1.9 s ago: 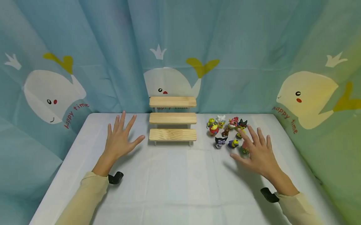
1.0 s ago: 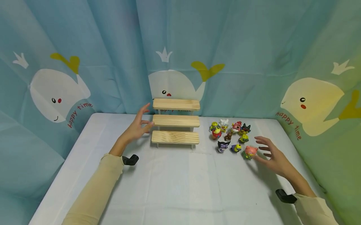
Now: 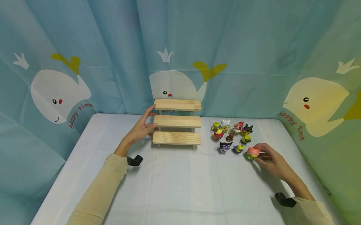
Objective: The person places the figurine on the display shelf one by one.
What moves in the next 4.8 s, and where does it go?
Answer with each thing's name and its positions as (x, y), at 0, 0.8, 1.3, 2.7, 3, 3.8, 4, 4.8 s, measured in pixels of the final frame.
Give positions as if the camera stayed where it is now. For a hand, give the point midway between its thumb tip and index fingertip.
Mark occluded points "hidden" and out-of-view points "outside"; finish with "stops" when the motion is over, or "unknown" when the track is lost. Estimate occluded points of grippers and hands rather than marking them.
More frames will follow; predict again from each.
pink-hooded green and yellow figurine: (253, 153) (253, 152) (253, 152) (255, 137) (253, 132) (237, 117) (232, 111) (208, 99)
right hand: (260, 154) (259, 153) (259, 153) (262, 139) (259, 132) (244, 118) (239, 113) (215, 99)

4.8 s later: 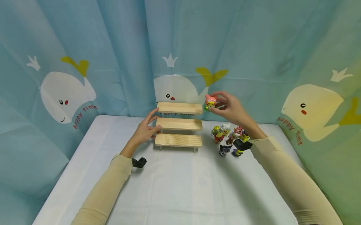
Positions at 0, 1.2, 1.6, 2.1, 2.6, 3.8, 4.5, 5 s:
pink-hooded green and yellow figurine: (210, 102) (172, 98) (168, 98) (166, 99) stops
right hand: (216, 103) (179, 99) (174, 99) (171, 99) (170, 100) (174, 99) (193, 104) (212, 113)

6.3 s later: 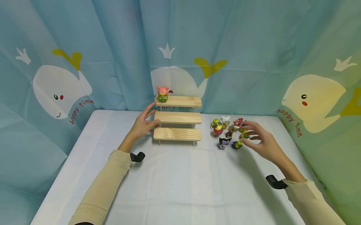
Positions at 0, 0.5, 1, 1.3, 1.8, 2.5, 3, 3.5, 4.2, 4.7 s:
small yellow figurine in dark blue costume: (237, 144) (237, 144) (238, 144) (237, 145) (237, 145) (238, 145) (241, 142) (245, 135) (245, 134) (237, 123)
right hand: (248, 132) (249, 140) (248, 144) (247, 144) (246, 144) (246, 143) (250, 139) (255, 134) (255, 132) (245, 120)

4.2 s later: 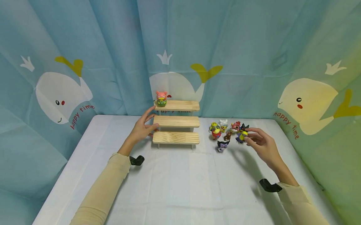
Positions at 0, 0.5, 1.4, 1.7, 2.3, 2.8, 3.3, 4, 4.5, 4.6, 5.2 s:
small yellow figurine in dark blue costume: (242, 136) (233, 126) (208, 108) (197, 103) (184, 99) (175, 99) stops
right hand: (252, 134) (242, 123) (217, 105) (205, 100) (192, 95) (184, 95) (181, 96) stops

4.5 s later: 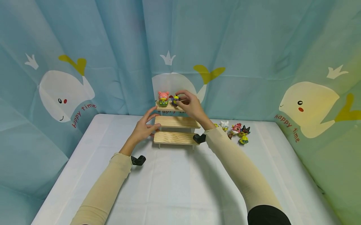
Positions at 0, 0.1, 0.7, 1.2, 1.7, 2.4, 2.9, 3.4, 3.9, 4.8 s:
right hand: (183, 98) (183, 98) (183, 98) (185, 98) (196, 102) (216, 115) (236, 130) (245, 140) (238, 142) (230, 147)

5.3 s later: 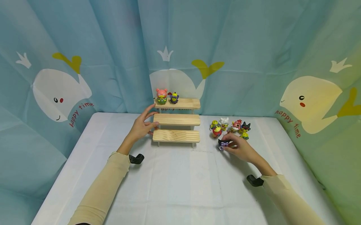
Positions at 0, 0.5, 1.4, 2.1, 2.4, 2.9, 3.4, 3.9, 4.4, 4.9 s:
black and purple Kuromi figurine: (223, 144) (223, 144) (224, 144) (228, 142) (232, 139) (238, 130) (238, 127) (234, 115) (223, 107) (210, 102)
right hand: (229, 145) (229, 145) (229, 145) (233, 142) (237, 138) (243, 130) (244, 127) (239, 115) (229, 107) (216, 102)

